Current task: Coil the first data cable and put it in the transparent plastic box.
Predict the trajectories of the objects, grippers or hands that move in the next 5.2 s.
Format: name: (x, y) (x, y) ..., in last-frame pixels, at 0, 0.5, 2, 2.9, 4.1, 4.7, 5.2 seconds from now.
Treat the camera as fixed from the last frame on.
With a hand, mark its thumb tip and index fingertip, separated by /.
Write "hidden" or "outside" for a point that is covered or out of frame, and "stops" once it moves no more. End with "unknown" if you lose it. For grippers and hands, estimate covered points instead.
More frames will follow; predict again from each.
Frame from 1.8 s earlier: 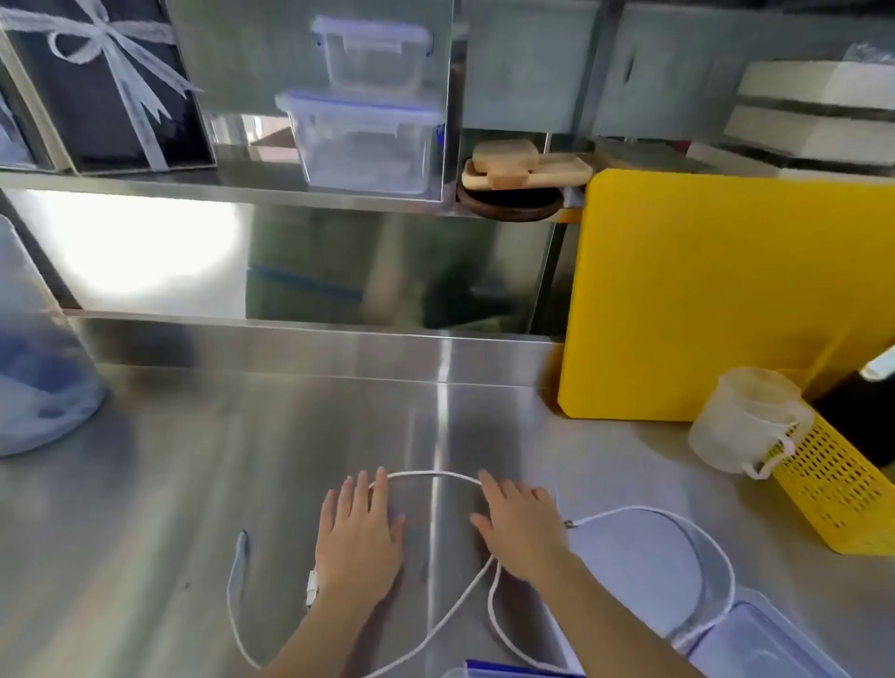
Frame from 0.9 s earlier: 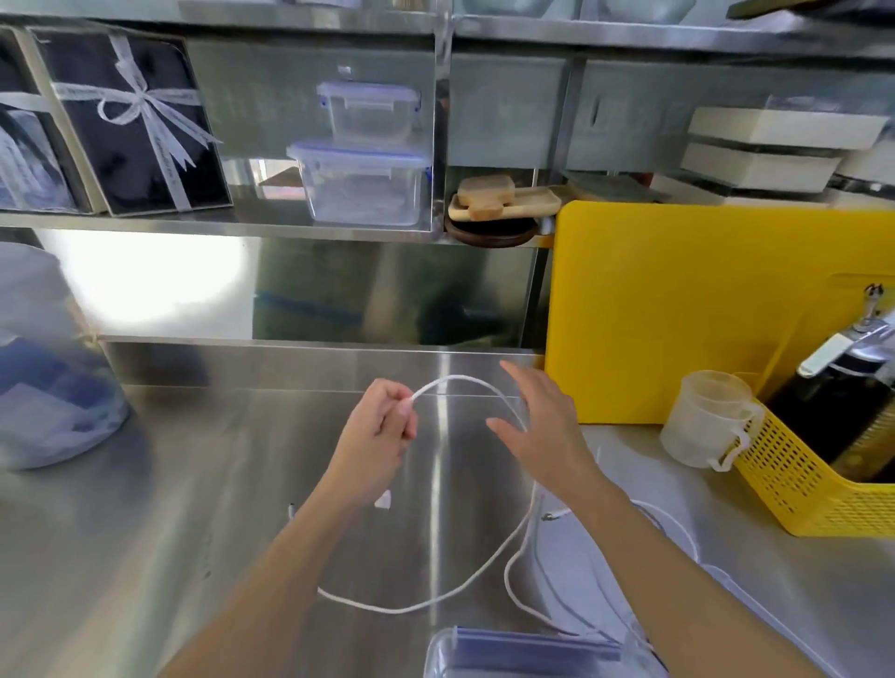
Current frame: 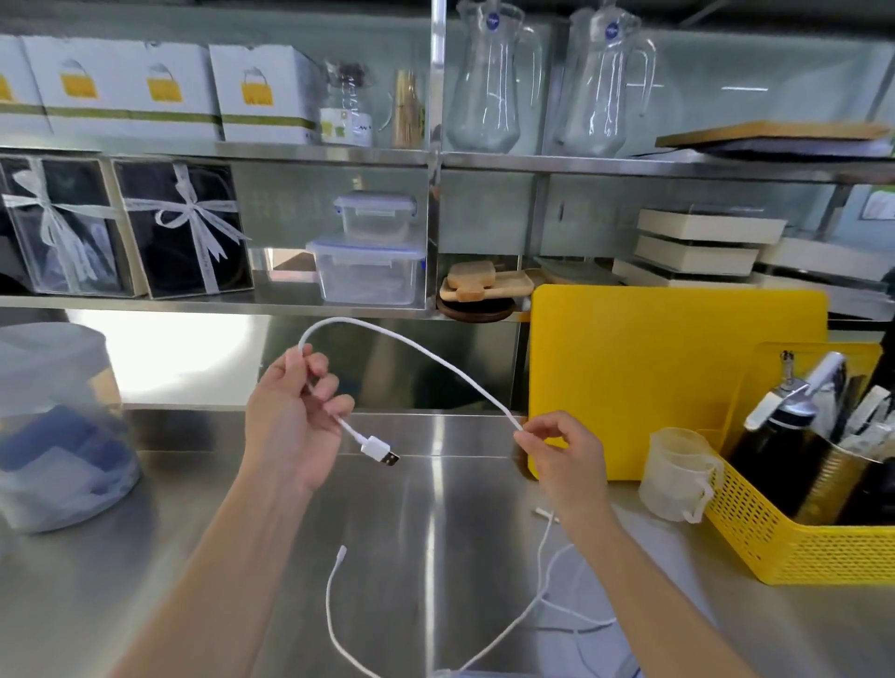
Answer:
white USB data cable (thicker): (454, 369) (426, 498) (492, 368) (462, 353) (502, 404) (453, 487) (497, 546)
left hand: (302, 348)/(315, 350) (440, 459)/(444, 480) (478, 360)/(466, 404) (381, 311)/(376, 338) (459, 360)/(471, 410) (475, 406)/(486, 461) (522, 482)/(500, 538)
right hand: (517, 430)/(520, 429) (453, 462)/(451, 466) (509, 373)/(505, 389) (539, 450)/(541, 446) (565, 389)/(557, 403) (471, 519)/(453, 522) (502, 508)/(486, 500)

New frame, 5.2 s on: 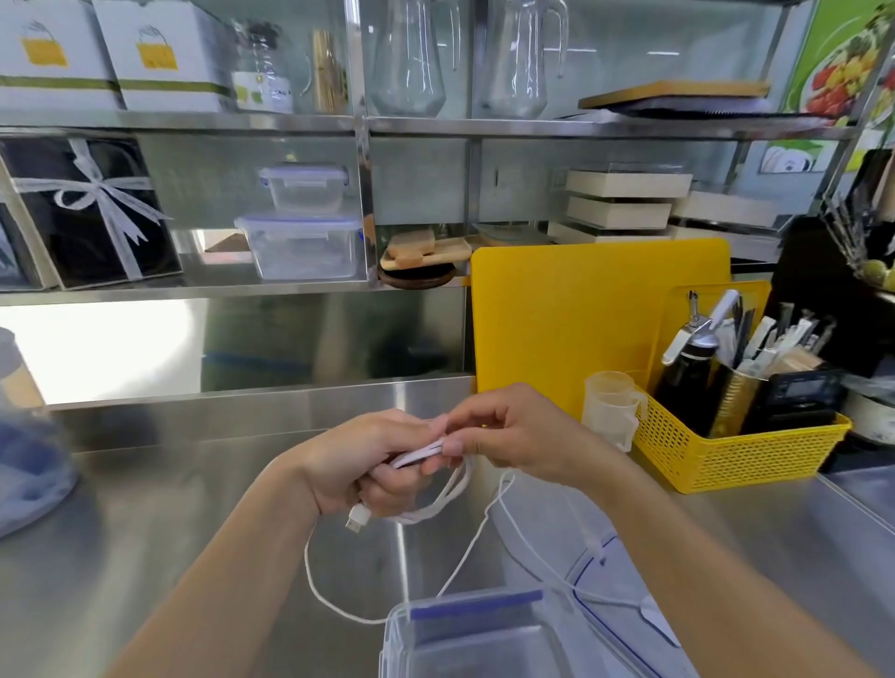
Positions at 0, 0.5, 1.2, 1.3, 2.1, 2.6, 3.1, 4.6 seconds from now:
white USB data cable (thicker): (436, 475) (449, 425) (451, 425) (451, 425) (456, 433) (476, 470) (484, 486) (469, 529)
left hand: (452, 414)/(434, 464) (417, 377)/(426, 390) (422, 389)/(428, 400) (422, 386)/(425, 402) (418, 390)/(421, 401) (453, 448)/(455, 475) (454, 454)/(475, 461) (452, 478)/(464, 490)
right hand: (437, 441)/(424, 437) (477, 420)/(486, 447) (449, 443)/(458, 437) (456, 443)/(464, 424) (492, 439)/(484, 444) (491, 421)/(475, 424) (490, 436)/(476, 442) (523, 517)/(478, 494)

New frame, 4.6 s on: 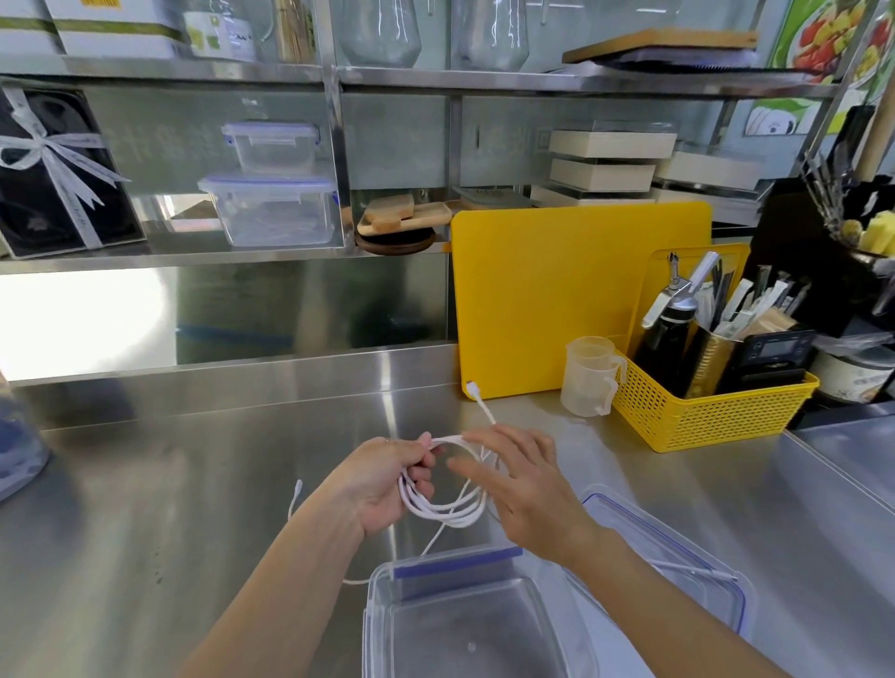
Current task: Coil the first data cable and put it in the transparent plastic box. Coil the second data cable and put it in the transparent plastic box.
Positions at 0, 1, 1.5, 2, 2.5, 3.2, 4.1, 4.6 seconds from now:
white USB data cable (thicker): (447, 489) (454, 500) (452, 512) (443, 573) (454, 659) (426, 598) stops
white data cable (thinner, kinked): (434, 540) (434, 540) (434, 540) (434, 540) (434, 540) (434, 540) (441, 430) (423, 388)
left hand: (432, 442)/(444, 453) (445, 442)/(452, 463) (452, 457)/(453, 474) (413, 561)/(416, 548) (414, 618)/(416, 578) (416, 484)/(407, 476) (404, 474)/(392, 498) (406, 394)/(411, 421)
right hand: (502, 477)/(458, 456) (460, 481)/(458, 442) (466, 454)/(481, 456) (456, 545)/(478, 528) (461, 603)/(467, 593) (434, 513)/(436, 492) (470, 421)/(473, 430) (430, 407)/(426, 396)

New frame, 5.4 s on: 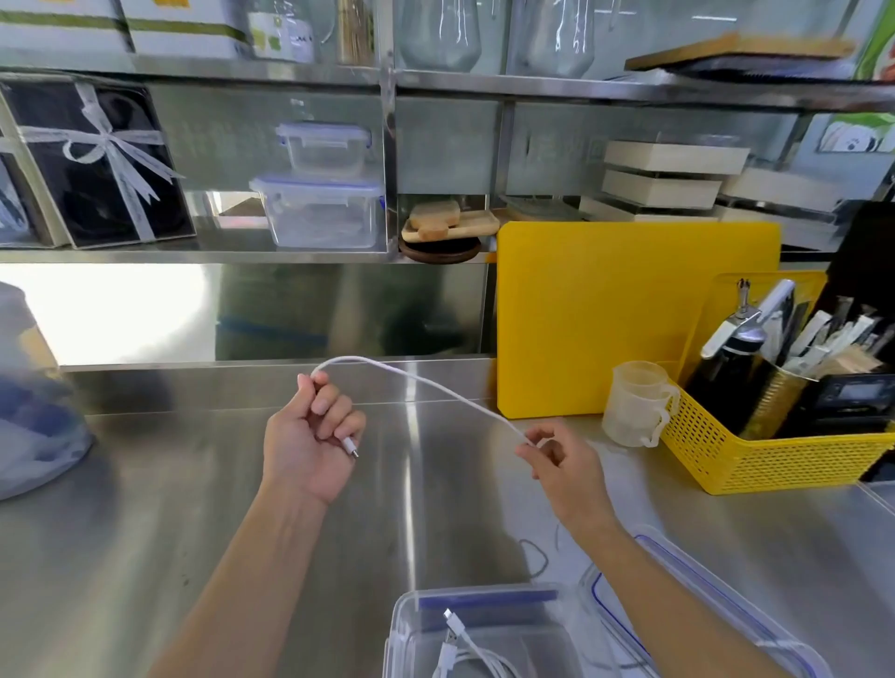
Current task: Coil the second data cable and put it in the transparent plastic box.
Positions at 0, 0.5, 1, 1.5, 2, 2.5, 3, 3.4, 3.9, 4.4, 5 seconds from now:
white data cable (thinner, kinked): (447, 390) (475, 392) (463, 513) (469, 495) (475, 444) (450, 382) (444, 370) (446, 360) (432, 331) (414, 335) (478, 438)
left hand: (316, 371)/(324, 379) (385, 404)/(410, 416) (454, 453)/(475, 478) (459, 452)/(477, 483) (433, 407)/(442, 432) (387, 358)/(385, 386) (366, 363)/(361, 380) (348, 338)/(343, 347) (305, 301)/(306, 316) (358, 287)/(385, 311) (492, 382)/(503, 419)
right hand: (516, 442)/(521, 442) (564, 409)/(561, 416) (440, 427)/(450, 440) (473, 447)/(467, 448) (490, 440)/(488, 448) (509, 408)/(513, 415) (526, 394)/(535, 414) (555, 409)/(577, 409) (562, 395)/(578, 386) (507, 427)/(516, 438) (479, 377)/(497, 380)

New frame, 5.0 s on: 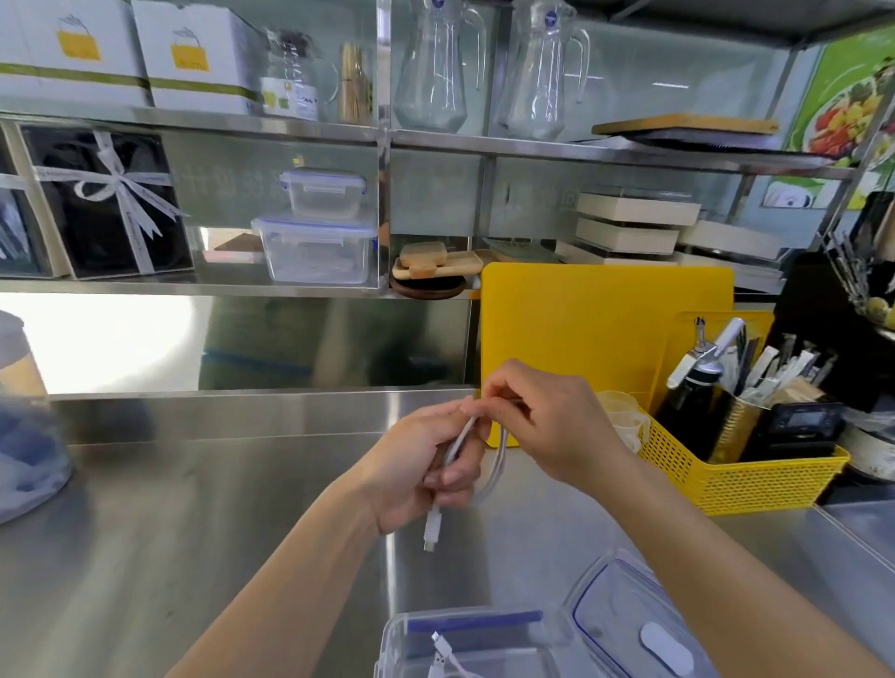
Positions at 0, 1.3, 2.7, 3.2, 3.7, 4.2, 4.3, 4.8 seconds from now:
white data cable (thinner, kinked): (468, 450) (464, 470) (466, 478) (470, 478) (477, 473) (472, 479) (474, 480) (513, 533)
left hand: (480, 403)/(489, 435) (481, 427)/(484, 474) (444, 422)/(460, 433) (444, 426)/(458, 441) (453, 425)/(465, 437) (436, 425)/(456, 430) (448, 425)/(467, 433) (481, 502)/(492, 523)
right hand: (470, 397)/(484, 401) (466, 469)/(491, 472) (496, 508)/(519, 537) (500, 446)/(500, 458) (483, 494)/(480, 485) (526, 490)/(518, 504) (523, 488)/(507, 502) (516, 476)/(516, 506)

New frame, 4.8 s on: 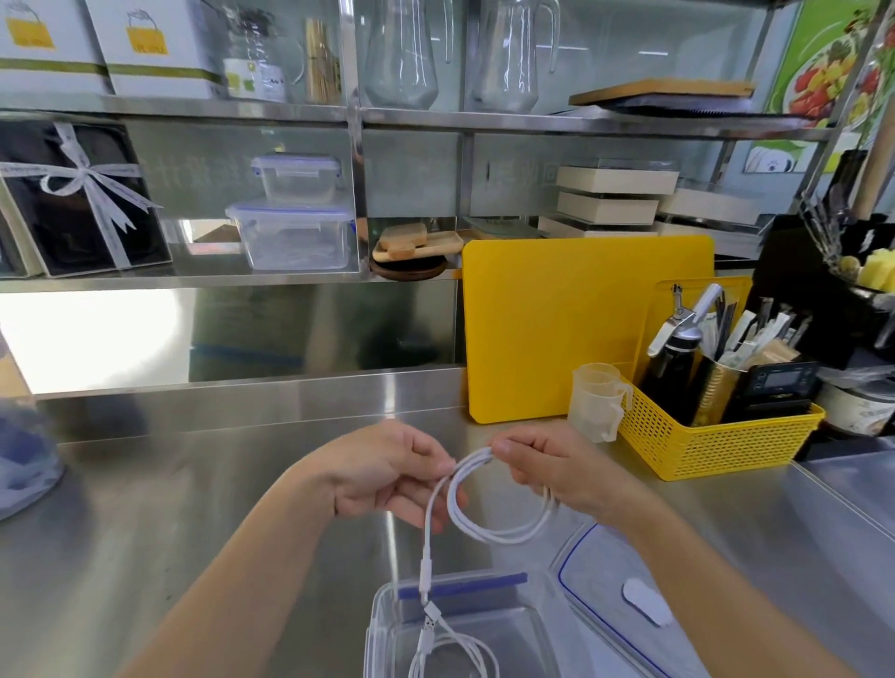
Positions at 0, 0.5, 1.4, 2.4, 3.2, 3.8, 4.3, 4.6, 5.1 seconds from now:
white data cable (thinner, kinked): (487, 496) (497, 511) (459, 472) (478, 507) (474, 525) (472, 544) (498, 632) (515, 657) (520, 667)
left hand: (456, 470)/(466, 489) (477, 468)/(490, 473) (453, 473)/(467, 478) (460, 478)/(469, 501) (461, 489)/(481, 503) (462, 525)/(460, 518) (476, 613)/(473, 595) (487, 617)/(488, 610) (490, 622)/(491, 588)
right hand: (489, 443)/(488, 471) (478, 451)/(489, 483) (473, 468)/(451, 453) (490, 477)/(485, 468) (489, 485)/(488, 486) (475, 516)/(488, 511) (513, 589)/(516, 580) (530, 590)/(521, 578) (533, 615)/(528, 599)

